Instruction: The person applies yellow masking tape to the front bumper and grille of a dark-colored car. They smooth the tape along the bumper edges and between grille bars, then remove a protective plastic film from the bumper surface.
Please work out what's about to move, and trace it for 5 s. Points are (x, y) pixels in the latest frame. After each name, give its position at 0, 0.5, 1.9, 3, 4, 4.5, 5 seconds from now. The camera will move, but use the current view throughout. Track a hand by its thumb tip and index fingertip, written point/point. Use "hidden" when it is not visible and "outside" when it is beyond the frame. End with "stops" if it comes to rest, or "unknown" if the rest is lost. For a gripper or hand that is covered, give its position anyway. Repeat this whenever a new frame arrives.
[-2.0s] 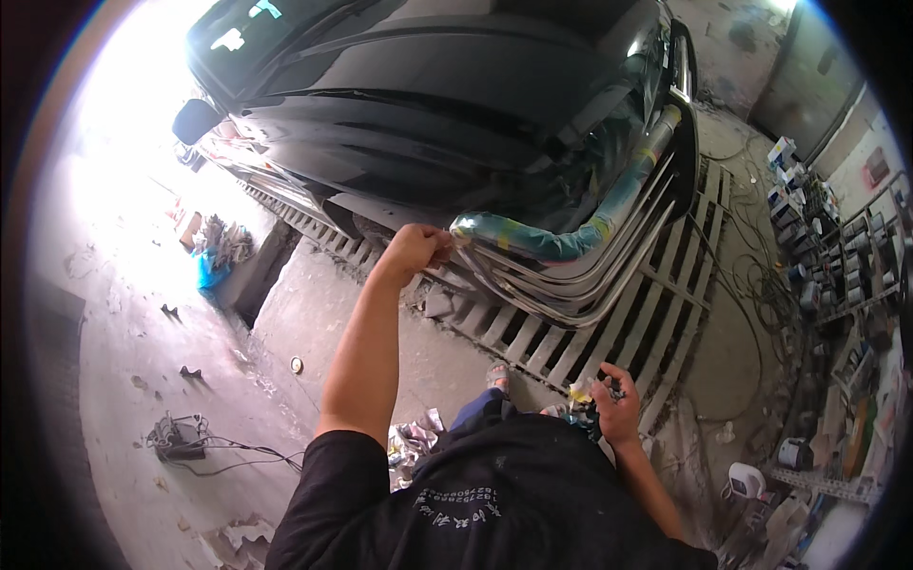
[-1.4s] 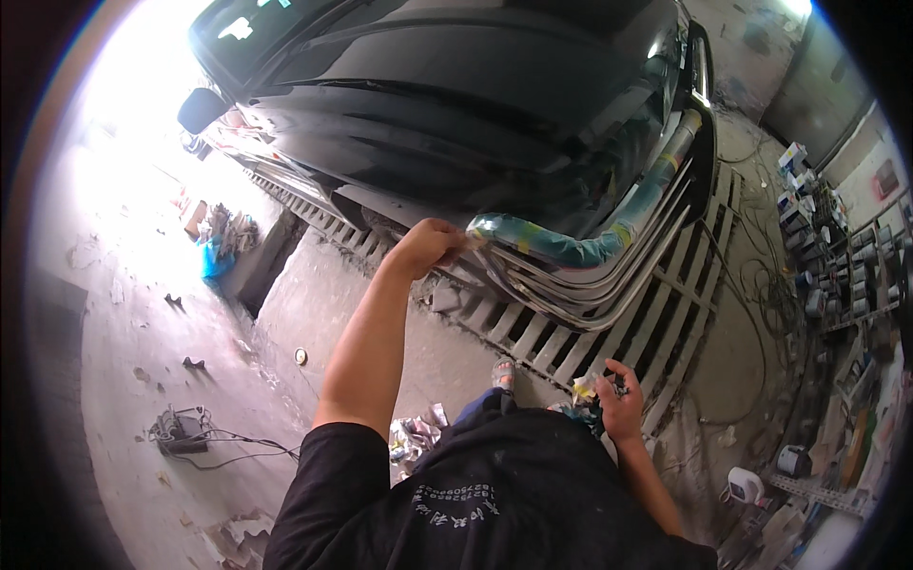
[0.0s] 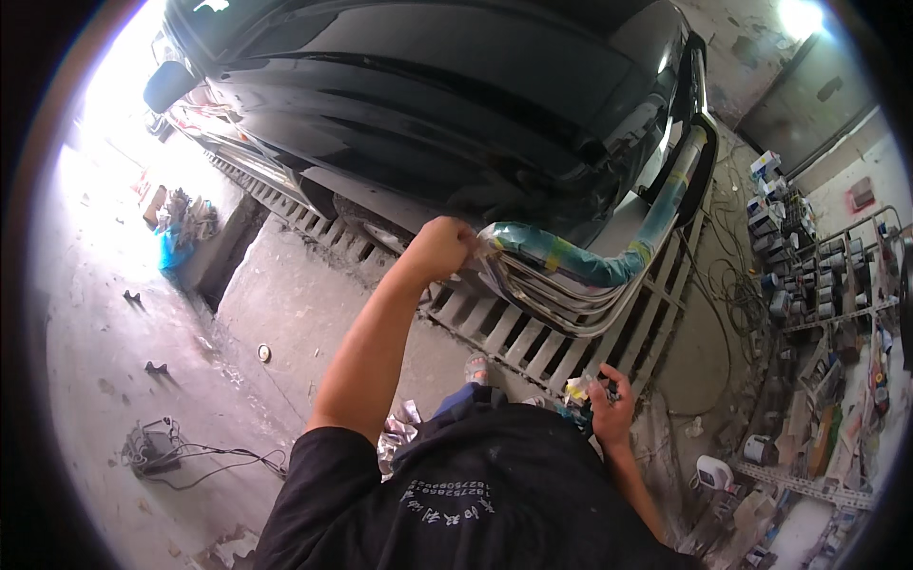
crumpled wad of masking tape and paper: (585, 395) (581, 394) (580, 396) (591, 404) (603, 407) (608, 411) (610, 413)
small piece of taped masking paper: (502, 237) (504, 237) (505, 236) (513, 238) (513, 238) (550, 248) (499, 227)
left hand: (472, 246)/(470, 252) (482, 237)/(477, 245) (477, 226)/(475, 220) (520, 286)/(523, 276) (600, 363)/(598, 359) (551, 248)/(571, 228) (538, 136)/(548, 140)
right hand: (594, 385)/(601, 369) (589, 384)/(598, 369) (589, 387)/(597, 373) (601, 393)/(608, 379) (613, 398)/(619, 383) (618, 402)/(625, 387) (619, 407)/(628, 393)

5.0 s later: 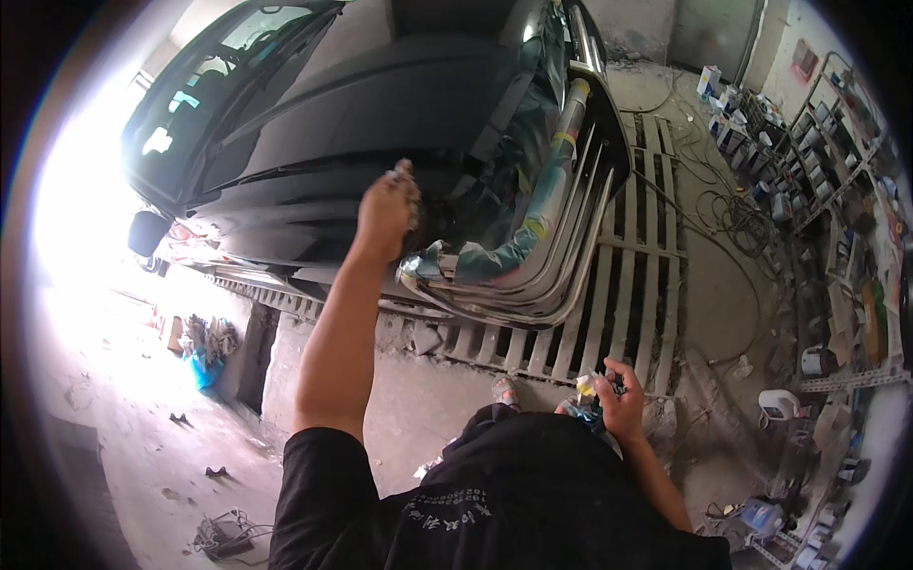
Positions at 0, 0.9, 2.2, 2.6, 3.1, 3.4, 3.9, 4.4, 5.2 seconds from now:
crumpled wad of masking tape and paper: (593, 389) (582, 383) (582, 386) (560, 367) (536, 376) (508, 377) (456, 406) (414, 387) (437, 358)
small piece of taped masking paper: (418, 261) (394, 259) (413, 344) (486, 360) hidden hidden hidden hidden hidden
left hand: (407, 175)/(417, 174) (377, 241)/(391, 239) (402, 340)/(402, 344) (489, 363)/(495, 353) (537, 358)/(553, 347) (510, 370)/(522, 357) (472, 410)/(479, 405) (429, 386)/(433, 393) (440, 339)/(454, 336)
right hand: (600, 380)/(608, 363) (589, 374)/(595, 359) (585, 373)/(590, 356) (561, 358)/(562, 332) (522, 380)/(526, 337) (491, 389)/(504, 328) (439, 291)/(439, 280) (441, 276)/(451, 259) (445, 366)/(464, 325)

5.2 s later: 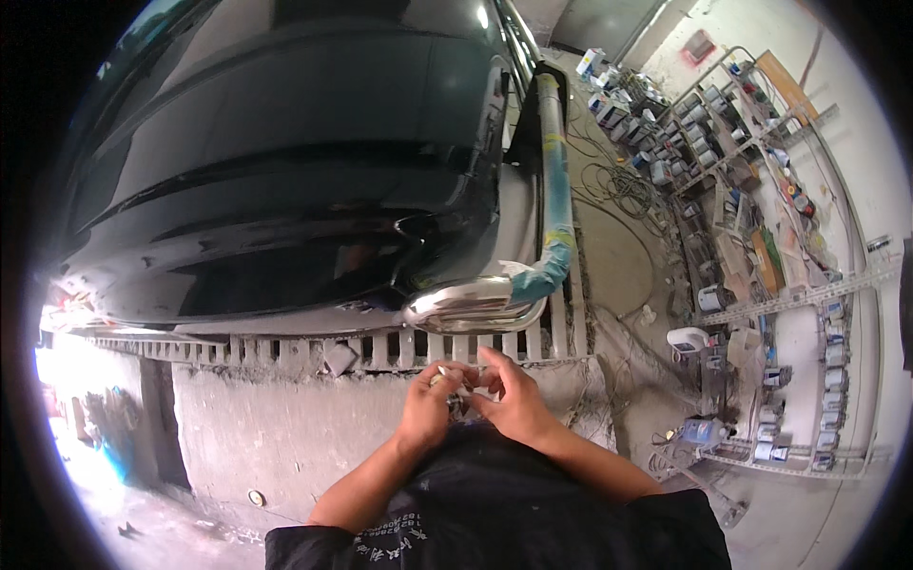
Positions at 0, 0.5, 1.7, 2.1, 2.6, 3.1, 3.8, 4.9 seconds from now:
crumpled wad of masking tape and paper: (459, 393) (546, 395) (655, 347) (648, 306) (648, 273) (627, 248) (619, 237) (626, 243)
teal printed masking paper: (551, 271) (551, 271) (551, 271) (525, 267) (542, 255) (545, 259) (513, 281) (575, 227)
left hand: (457, 372)/(466, 364) (533, 368)/(564, 358) (518, 298)/(512, 274) (509, 277)/(502, 254) (535, 268)/(523, 265) (521, 259)/(512, 269) (489, 278)/(481, 279) (551, 157)/(532, 141)
right hand: (473, 399)/(484, 351) (531, 402)/(548, 369) (653, 338)/(646, 323) (645, 302)/(633, 293) (643, 269)/(632, 266) (621, 243)/(610, 240) (614, 232)/(603, 228) (620, 238)/(610, 232)

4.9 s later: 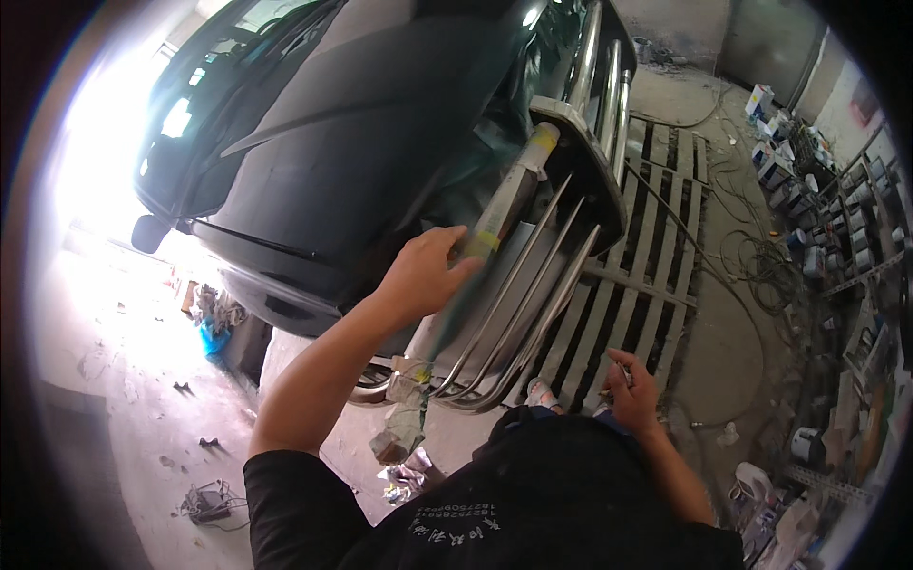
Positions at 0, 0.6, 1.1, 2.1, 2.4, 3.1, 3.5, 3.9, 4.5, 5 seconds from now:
crumpled wad of masking tape and paper: (623, 376) (665, 332) (698, 310) (701, 299) (680, 300) (685, 292) (697, 279) (722, 264) (696, 290) (721, 270)
teal printed masking paper: (417, 363) (417, 363) (417, 363) (417, 363) (417, 363) (418, 304) (483, 161) (711, 241) (710, 282) (733, 262)
strip of yellow masking tape: (486, 239) (488, 240) (489, 245) (626, 291) (660, 304) hidden hidden hidden hidden hidden
left hand: (470, 257)/(462, 231) (483, 246)/(470, 239) (472, 247)/(458, 242) (562, 369)/(557, 363) (646, 303)/(638, 304) (405, 291)/(400, 308) (409, 186)/(406, 169) (668, 250)/(663, 240) (672, 280)/(690, 281) (548, 144)/(526, 137)
right hand: (615, 368)/(612, 354) (658, 325)/(649, 315) (691, 303)/(681, 297) (692, 290)/(682, 282) (673, 303)/(664, 254) (675, 298)/(666, 269) (687, 288)/(673, 255) (716, 256)/(707, 208) (693, 296)/(694, 250) (716, 276)/(725, 238)

